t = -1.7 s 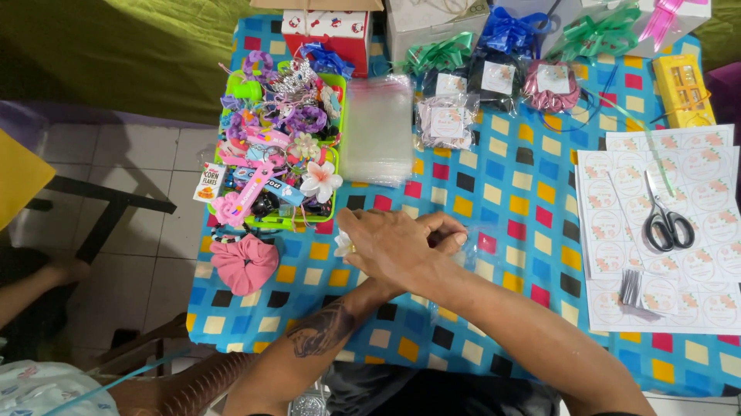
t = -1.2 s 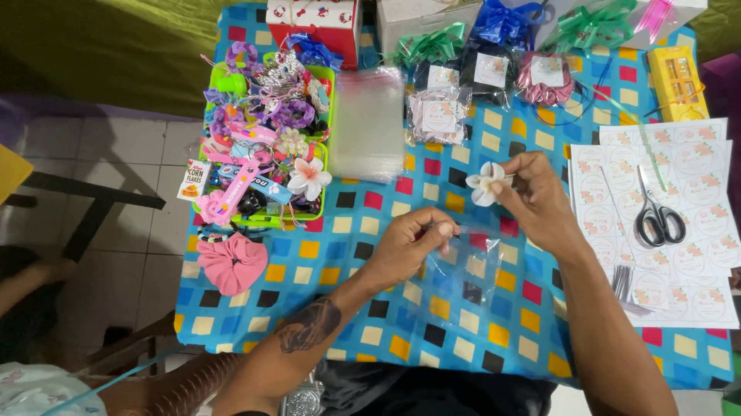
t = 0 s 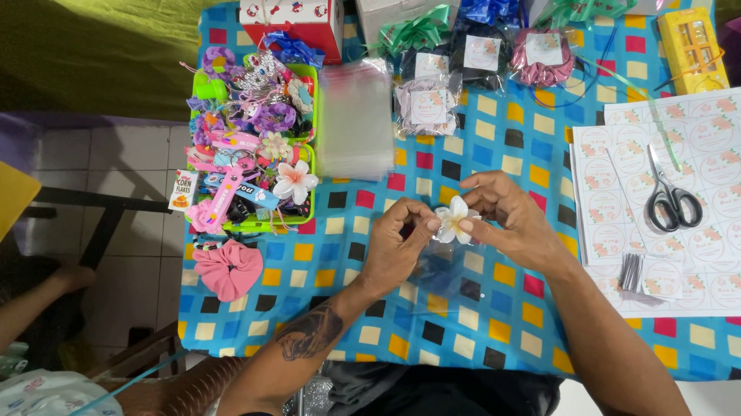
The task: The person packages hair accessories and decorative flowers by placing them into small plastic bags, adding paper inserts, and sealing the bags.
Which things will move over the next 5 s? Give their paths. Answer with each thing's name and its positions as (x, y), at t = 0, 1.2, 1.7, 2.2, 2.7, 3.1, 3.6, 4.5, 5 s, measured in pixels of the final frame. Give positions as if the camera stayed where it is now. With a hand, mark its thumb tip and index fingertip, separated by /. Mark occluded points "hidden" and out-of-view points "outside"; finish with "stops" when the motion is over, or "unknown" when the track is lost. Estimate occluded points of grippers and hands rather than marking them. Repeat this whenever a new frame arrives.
white and yellow flower hair clip: (455, 221) (452, 245) (470, 223) (471, 226) (464, 223) (457, 237) (456, 243) (446, 240) (433, 270)
small clear plastic bag: (446, 272) (455, 279) (486, 262) (487, 263) (476, 258) (461, 262) (437, 266) (433, 265) (427, 266)
left hand: (436, 215)/(433, 220) (429, 216)/(433, 226) (435, 242)/(444, 205) (443, 240)/(452, 206) (434, 225)/(447, 228) (428, 228)/(440, 230) (431, 220)/(443, 212) (452, 255)/(451, 219) (452, 249)/(449, 197)
right hand: (459, 228)/(461, 191) (460, 239)/(451, 218) (480, 210)/(481, 194) (481, 218)/(484, 196) (475, 204)/(463, 190) (468, 214)/(454, 212) (456, 238)/(446, 228) (459, 224)/(444, 220) (453, 225)/(445, 233)

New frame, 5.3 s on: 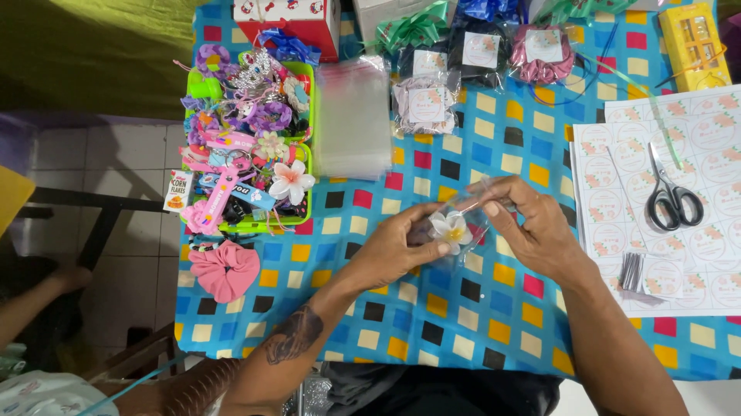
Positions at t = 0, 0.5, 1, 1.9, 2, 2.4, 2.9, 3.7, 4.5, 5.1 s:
small clear plastic bag: (459, 228) (460, 224) (456, 224) (463, 220) (467, 219) (459, 206) (449, 202) (458, 213) (459, 212) (454, 204)
left hand: (455, 247)/(451, 201) (449, 244)/(449, 203) (448, 243)/(445, 200) (451, 241)/(450, 202) (452, 240)/(451, 205) (443, 231)/(443, 194) (441, 222)/(440, 196) (453, 242)/(449, 208) (452, 239)/(438, 195) (448, 233)/(440, 200)
right hand: (483, 202)/(473, 202) (471, 230)/(473, 214) (489, 212)/(493, 201) (494, 210)/(497, 196) (494, 206)/(500, 193) (527, 171)/(525, 147) (447, 224)/(445, 207) (473, 197)/(470, 195) (470, 197)/(469, 201) (455, 209)/(454, 208)

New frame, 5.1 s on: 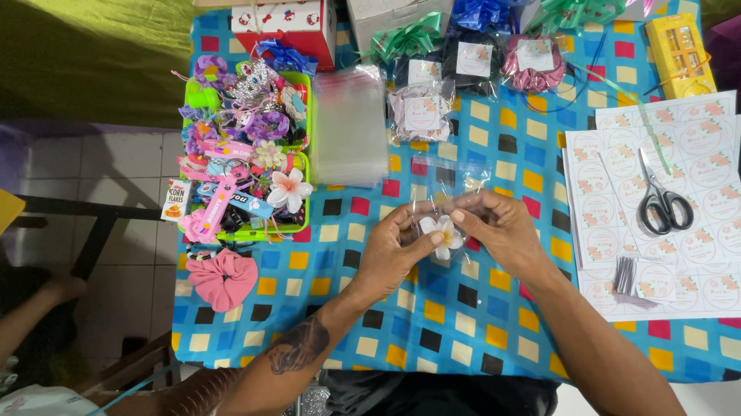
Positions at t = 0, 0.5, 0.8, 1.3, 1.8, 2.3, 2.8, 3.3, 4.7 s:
small clear plastic bag: (448, 208) (452, 206) (453, 205) (452, 206) (451, 208) (456, 209) (462, 208) (466, 211) (458, 212)
small floral paper insert card: (655, 281) (655, 281) (659, 278) (664, 274) (667, 278) (582, 213) (478, 158) (497, 144) (498, 160)
right hand: (449, 213)/(449, 212) (498, 174)/(485, 181) (605, 215)/(600, 203) (658, 284)/(671, 260) (676, 260)/(677, 264) (596, 202)/(591, 195) (476, 154)/(481, 152) (501, 151)/(515, 129) (506, 164)/(511, 154)

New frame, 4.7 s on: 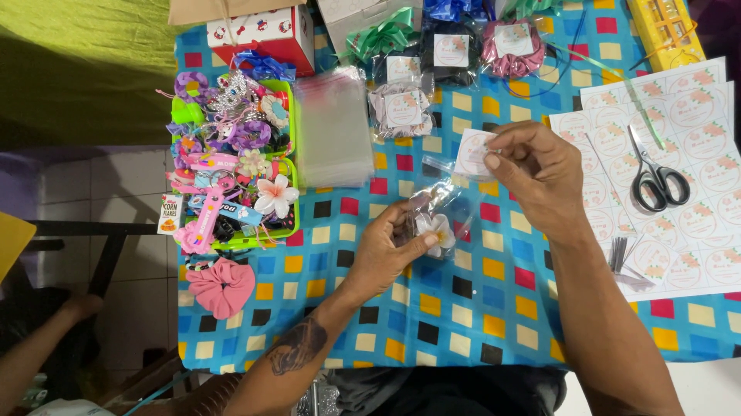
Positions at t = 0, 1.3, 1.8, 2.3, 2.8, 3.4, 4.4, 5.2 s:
white and yellow flower hair clip: (434, 233) (437, 239) (432, 238) (432, 239) (434, 237) (429, 225) (418, 218) (413, 225)
small clear plastic bag: (446, 208) (444, 214) (441, 218) (441, 221) (442, 221) (438, 213) (417, 203) (416, 210)
small floral paper insert card: (476, 154) (434, 214) (433, 223) (435, 229) (436, 233) (432, 239) (420, 228) (413, 236)
left hand: (439, 236)/(427, 200) (437, 243)/(425, 199) (437, 241)/(425, 197) (437, 241)/(425, 195) (437, 239)/(425, 195) (430, 234)/(424, 193) (404, 213)/(405, 193) (392, 205)/(399, 200)
right hand: (488, 156)/(493, 146) (459, 213)/(448, 212) (447, 220)/(440, 207) (449, 224)/(442, 215) (445, 230)/(435, 223) (463, 219)/(465, 205) (427, 200)/(427, 196) (434, 206)/(435, 203)

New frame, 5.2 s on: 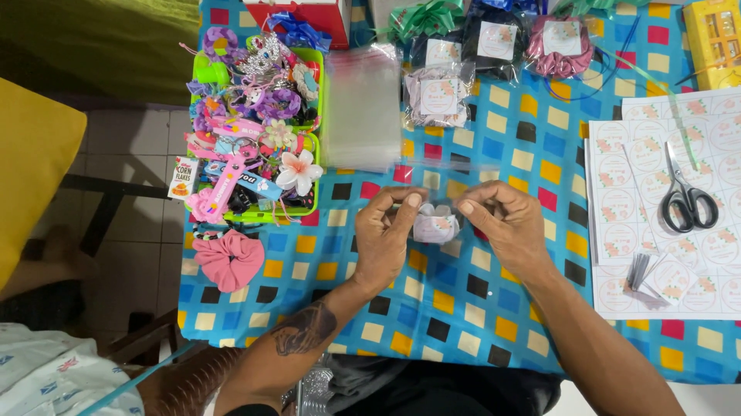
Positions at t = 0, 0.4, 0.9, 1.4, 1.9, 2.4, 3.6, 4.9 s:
white and yellow flower hair clip: (435, 217) (438, 217) (437, 215) (437, 209) (437, 209) (439, 208) hidden (454, 198)
small clear plastic bag: (440, 202) (444, 204) (442, 199) (442, 198) (439, 210) (440, 214) (456, 204) (458, 201)
small floral paper insert card: (434, 229) (438, 227) (437, 225) (437, 219) (436, 219) (437, 220) (458, 207) (455, 210)
left hand: (416, 195)/(424, 190) (418, 198)/(409, 173) (414, 194)/(418, 185) (416, 195)/(420, 180) (412, 191)/(416, 182) (415, 191)/(419, 192) (454, 232)/(417, 160) (448, 218)/(428, 185)
right hand: (459, 201)/(459, 198) (468, 197)/(473, 192) (470, 197)/(475, 190) (471, 197)/(471, 179) (470, 196)/(467, 191) (478, 194)/(473, 197) (458, 216)/(482, 158) (453, 228)/(477, 168)

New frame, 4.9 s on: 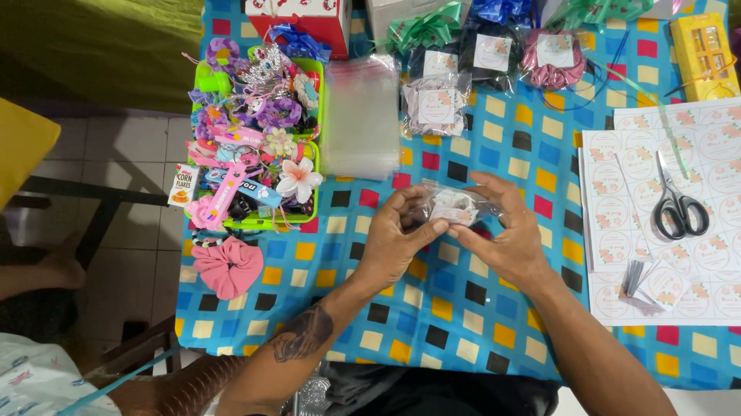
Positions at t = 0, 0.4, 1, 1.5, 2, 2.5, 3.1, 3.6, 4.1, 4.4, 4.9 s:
white and yellow flower hair clip: (452, 202) (447, 202) (448, 206) (453, 212) hidden hidden hidden hidden hidden hidden (561, 118)
small clear plastic bag: (455, 205) (447, 199) (448, 208) (454, 215) (454, 220) (454, 202) (452, 200) (452, 198) (472, 184) (575, 115) (567, 102)
small floral paper insert card: (453, 214) (449, 215) (449, 217) (453, 222) (458, 223) (453, 202) (451, 200) (450, 197) (473, 183) (577, 110) (568, 93)
left hand: (445, 222)/(426, 189) (448, 221)/(429, 191) (447, 226)/(402, 165) (447, 229)/(419, 166) (453, 239)/(438, 189) (449, 227)/(436, 186) (447, 223)/(432, 199) (449, 216)/(438, 199) (445, 219)/(433, 196) (445, 222)/(443, 197) (445, 224)/(446, 200)
right hand: (450, 231)/(474, 173) (449, 221)/(467, 173) (458, 223)/(460, 188) (452, 224)/(454, 217) (466, 221)/(460, 213) (453, 228)/(463, 178) (451, 223)/(456, 198) (451, 216)/(458, 199) (472, 205)/(484, 188) (576, 128)/(590, 124) (570, 106)/(583, 102)

